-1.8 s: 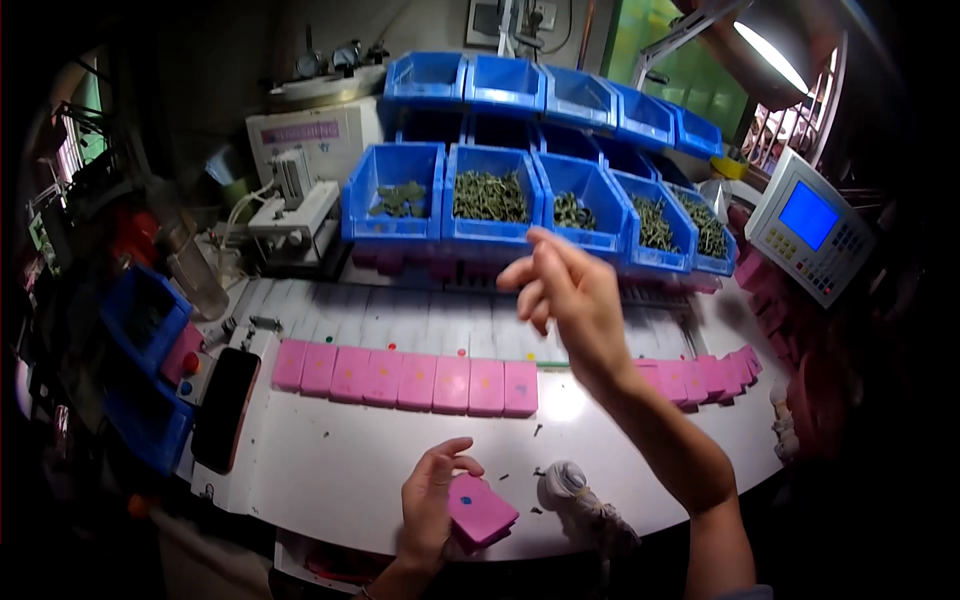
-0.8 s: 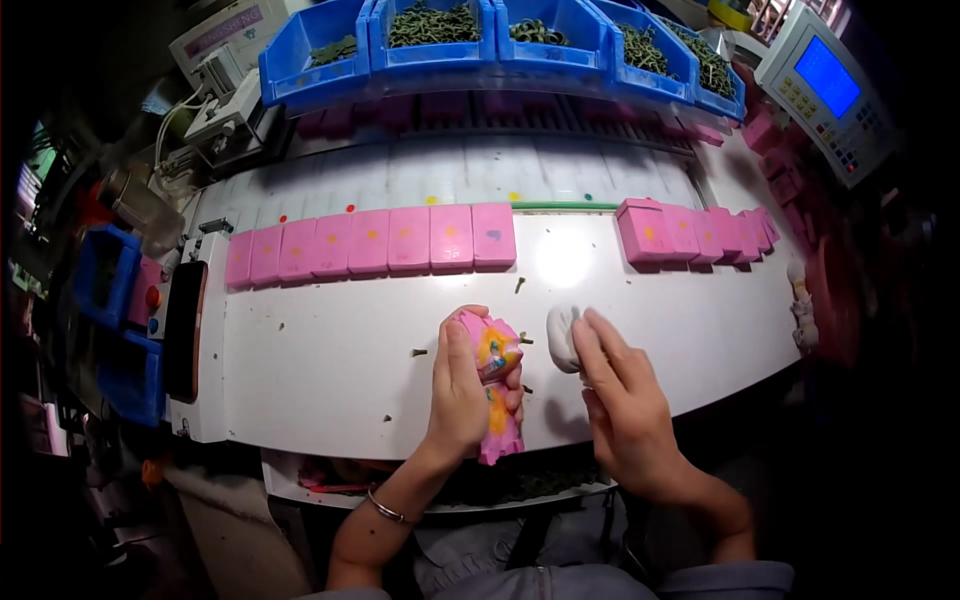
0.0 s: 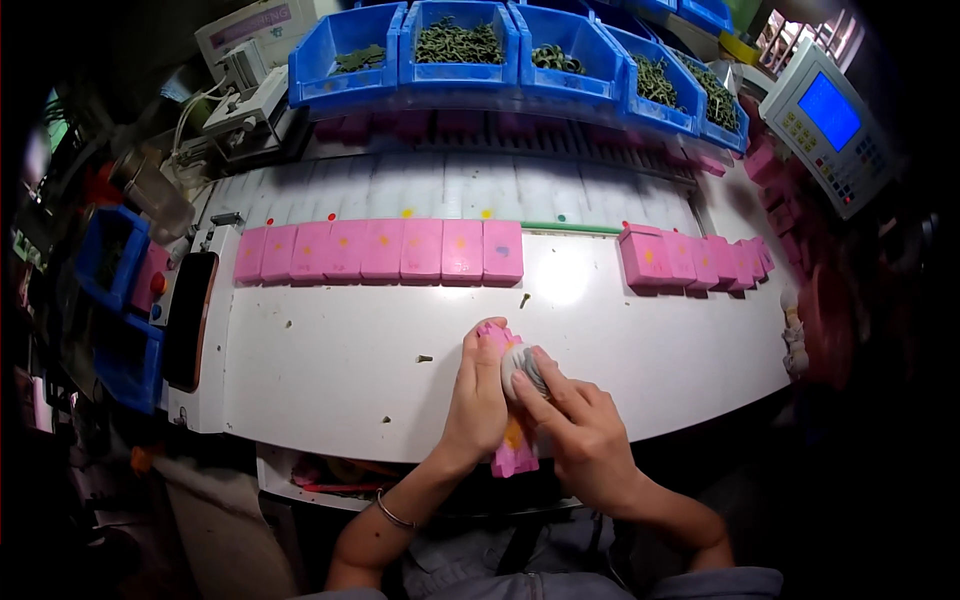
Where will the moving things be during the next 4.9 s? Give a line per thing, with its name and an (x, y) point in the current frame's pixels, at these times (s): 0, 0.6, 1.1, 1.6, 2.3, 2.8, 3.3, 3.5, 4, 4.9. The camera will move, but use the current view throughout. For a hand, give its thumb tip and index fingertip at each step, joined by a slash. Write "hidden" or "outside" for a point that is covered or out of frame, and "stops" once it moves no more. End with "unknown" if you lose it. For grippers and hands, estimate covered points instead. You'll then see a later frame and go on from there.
pink rubber mold: (510, 412) (499, 390) (431, 386) (519, 420) (278, 174) (238, 185) (253, 160) hidden hidden hidden
pink rubber mold: (502, 250) (502, 250) (502, 250) (502, 250) (502, 250) (509, 253) (505, 316) (492, 346) (503, 406) (517, 242)
tied white cloth powder pouch: (525, 375) (532, 373) (515, 420) (575, 396) stops
green wax ring: hidden hidden hidden hidden hidden hidden hidden (488, 315) (513, 372) hidden
left hand: (481, 332)/(506, 321) (497, 341)/(504, 320) (512, 346)/(500, 313) (532, 399)/(548, 350) (285, 186)/(296, 186) (300, 174)/(285, 161) (488, 299)/(535, 322) (453, 297)/(520, 319) (489, 348)/(529, 390) (515, 262)/(503, 217)
right hand: (551, 422)/(523, 376) (571, 429)/(534, 370) (558, 447)/(507, 412) (540, 405)/(539, 369) (515, 297)/(520, 231) (515, 284)/(515, 209) (505, 373)/(552, 287) (496, 462)/(495, 433) (541, 350)/(529, 338) (619, 348)/(614, 326)

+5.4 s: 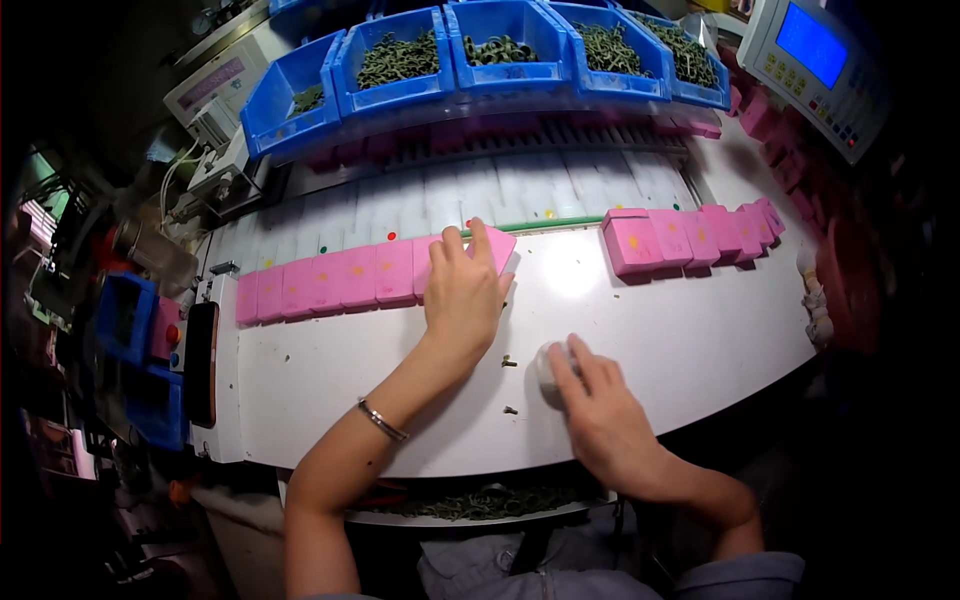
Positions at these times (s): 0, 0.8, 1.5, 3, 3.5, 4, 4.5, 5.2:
pink rubber mold: (497, 249) (478, 264) stops
tied white cloth powder pouch: (554, 378) (620, 371) stops
row of pink molds, one with a dark stripe: (690, 238) (690, 238) (690, 238) (741, 332) (724, 334) stops
row of pink molds, one greyish: hidden hidden hidden hidden hidden hidden (717, 241) (687, 248)
left hand: (505, 276)/(476, 226) (437, 416)/(402, 355) (517, 447)/(531, 378) (715, 335)/(703, 264) (628, 137)/(615, 123) (649, 145)/(646, 126) (700, 266)/(680, 211) (679, 276)/(649, 214)
right hand: (584, 412)/(561, 349) (468, 402)/(460, 348) (724, 287)/(719, 266) (747, 286)/(750, 264) (687, 127)/(698, 110) (685, 132)/(689, 120) (730, 241)/(746, 217) (705, 283)/(726, 225)

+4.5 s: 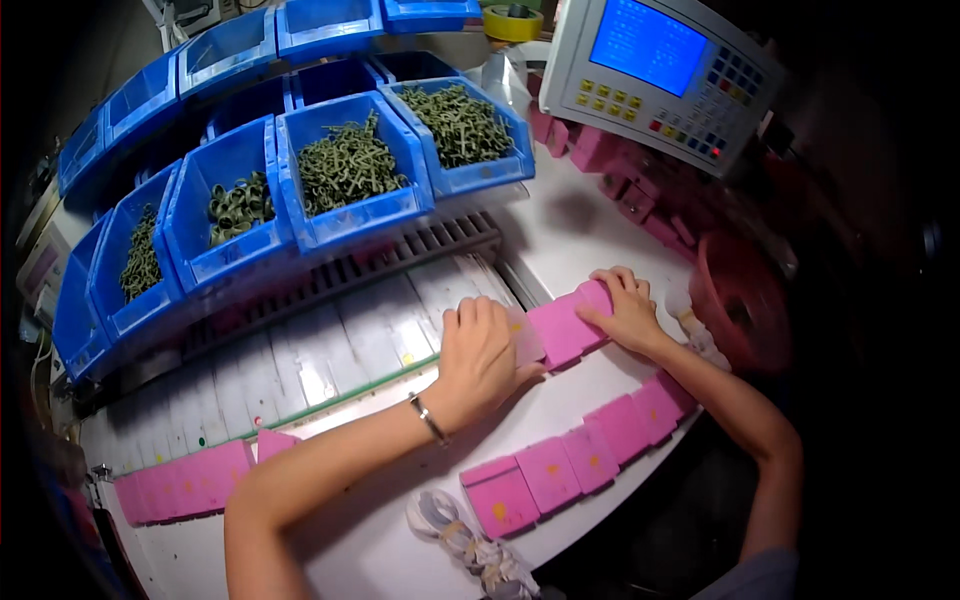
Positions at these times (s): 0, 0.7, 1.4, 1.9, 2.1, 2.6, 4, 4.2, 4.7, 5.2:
pink rubber mold: (276, 444) (276, 444) (343, 527) outside outside outside outside outside outside outside
green wax ring: hidden hidden hidden (298, 569) (314, 595) outside outside outside outside outside
row of pink molds, one greyish: (558, 328) (514, 363) stops
left hand: (539, 371)/(499, 317) (507, 405)/(451, 347) (355, 530)/(363, 491) (253, 562)/(329, 564) (271, 591)/(341, 582) outside (326, 590)/outside outside/(375, 599) outside outside
right hand: (579, 315)/(595, 275) (554, 379)/(568, 301) (396, 587)/(350, 524) outside outside outside (371, 595)/(373, 599) outside outside outside

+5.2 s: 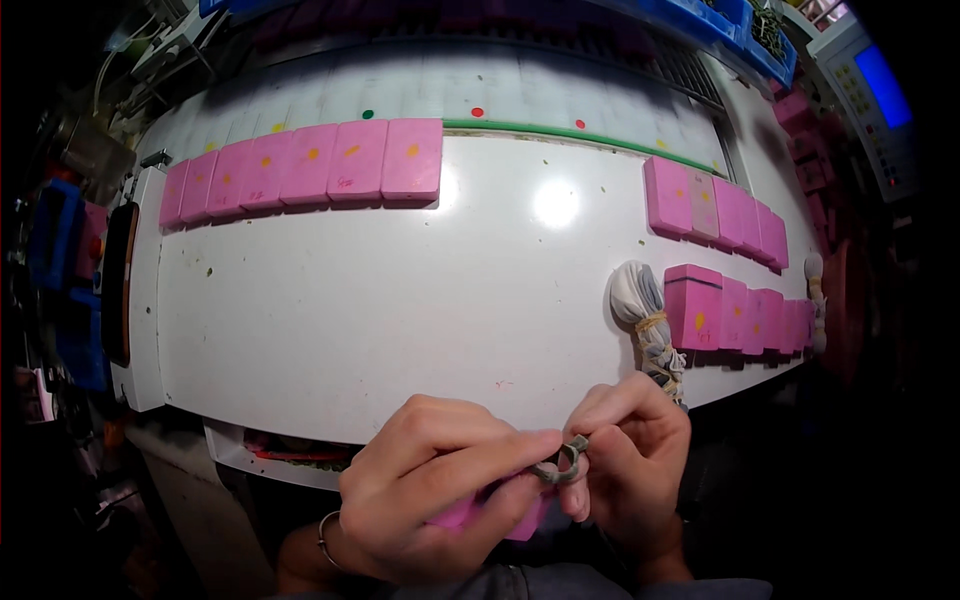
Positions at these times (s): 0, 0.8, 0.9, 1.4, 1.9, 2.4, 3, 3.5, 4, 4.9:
pink rubber mold: (495, 510) (489, 500) (481, 497) (487, 505) (484, 493) (480, 501) (494, 538) (465, 500) (455, 488) (512, 474)
green wax ring: (559, 463) (537, 464) (525, 464) (519, 454) (529, 438) (545, 454) (547, 475) (541, 448) (543, 463) (551, 309)
left hand: (516, 461)/(545, 429) (527, 457)/(532, 435) (516, 459)/(530, 429) (520, 473)/(534, 443) (525, 462)/(534, 412) (524, 466)/(539, 433) (547, 496)/(563, 472) (483, 466)/(510, 431) (480, 466)/(517, 439) (441, 457)/(510, 323)
right hand: (604, 435)/(589, 423) (587, 482)/(606, 469) (573, 476)/(593, 459) (547, 460)/(553, 450) (554, 454)/(557, 452) (552, 466)/(532, 475) (578, 487)/(549, 505) (529, 464)/(530, 453) (558, 458)/(566, 428) (574, 387)/(524, 410)

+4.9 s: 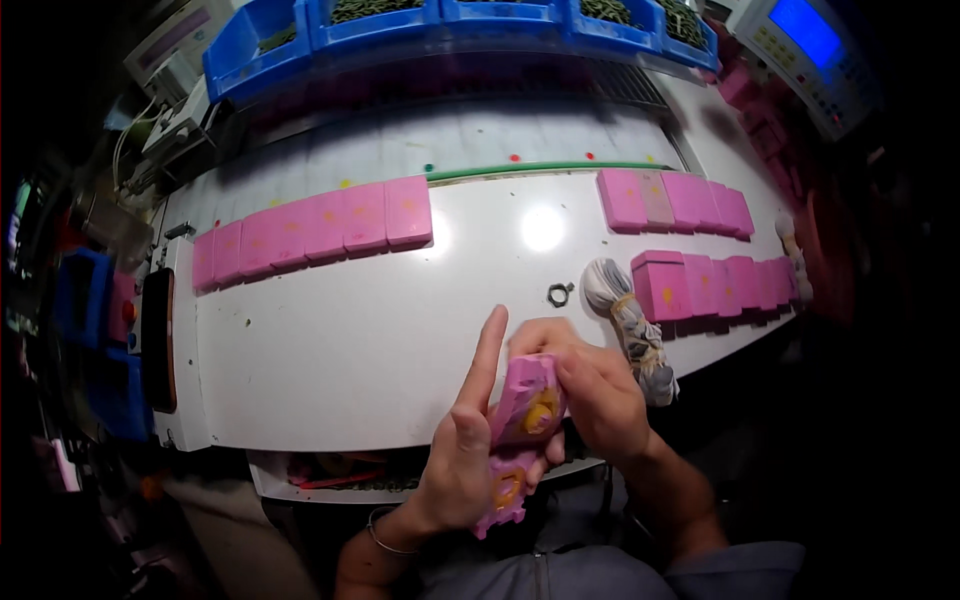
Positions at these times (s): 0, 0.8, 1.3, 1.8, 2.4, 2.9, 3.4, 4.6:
pink rubber mold: (521, 435) (502, 388) (496, 362) (502, 367) (495, 367) (484, 382) (494, 389) (498, 368)
tied white cloth powder pouch: (630, 325) (581, 322) (540, 328) (524, 334) (512, 340) (508, 324) (522, 343) (519, 347)
left hand: (457, 404)/(502, 324) (474, 328)/(511, 323) (471, 322)/(500, 306) (482, 311)/(503, 291) (464, 321)/(498, 303) (442, 315)/(490, 306) (450, 305)/(494, 294) (462, 317)/(490, 291)
right hand: (556, 358)/(522, 385) (611, 375)/(599, 302) (579, 396)/(554, 328) (569, 400)/(534, 334) (565, 404)/(520, 339) (540, 387)/(509, 344) (534, 383)/(508, 357) (563, 409)/(521, 347)

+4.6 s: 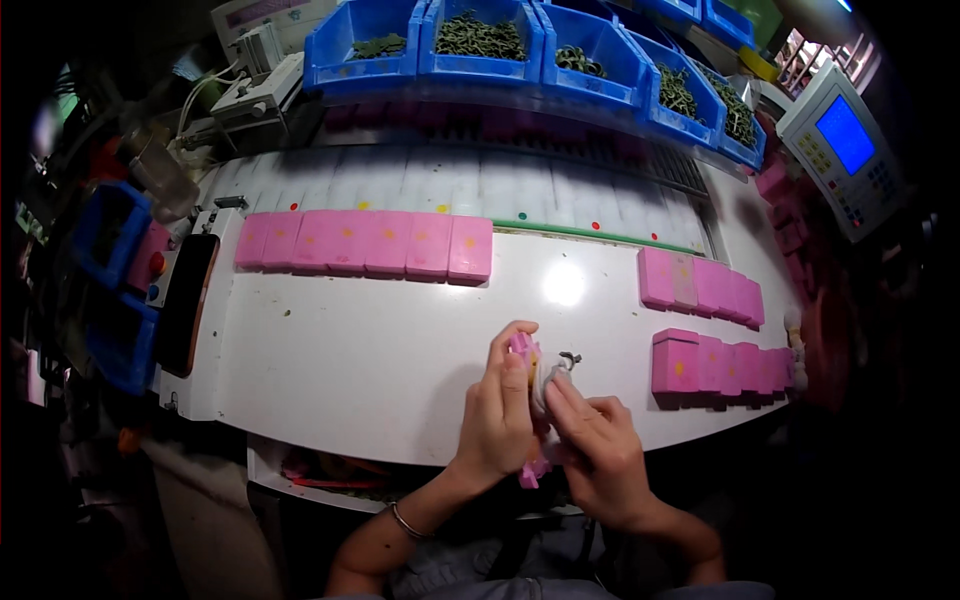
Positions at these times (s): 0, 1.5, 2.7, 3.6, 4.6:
pink rubber mold: (530, 405) (532, 370) (493, 416) (504, 421) (489, 411)
tied white cloth powder pouch: (550, 390) (542, 410) (563, 404) (552, 387) (542, 372)
left hand: (510, 355)/(534, 336) (519, 347)/(507, 306) (458, 363)/(519, 393) (463, 413)/(517, 411) (467, 432)/(493, 386)
right hand: (575, 452)/(555, 390) (584, 466)/(547, 412) (567, 423)/(586, 374) (582, 433)/(566, 385) (575, 382)/(543, 369)

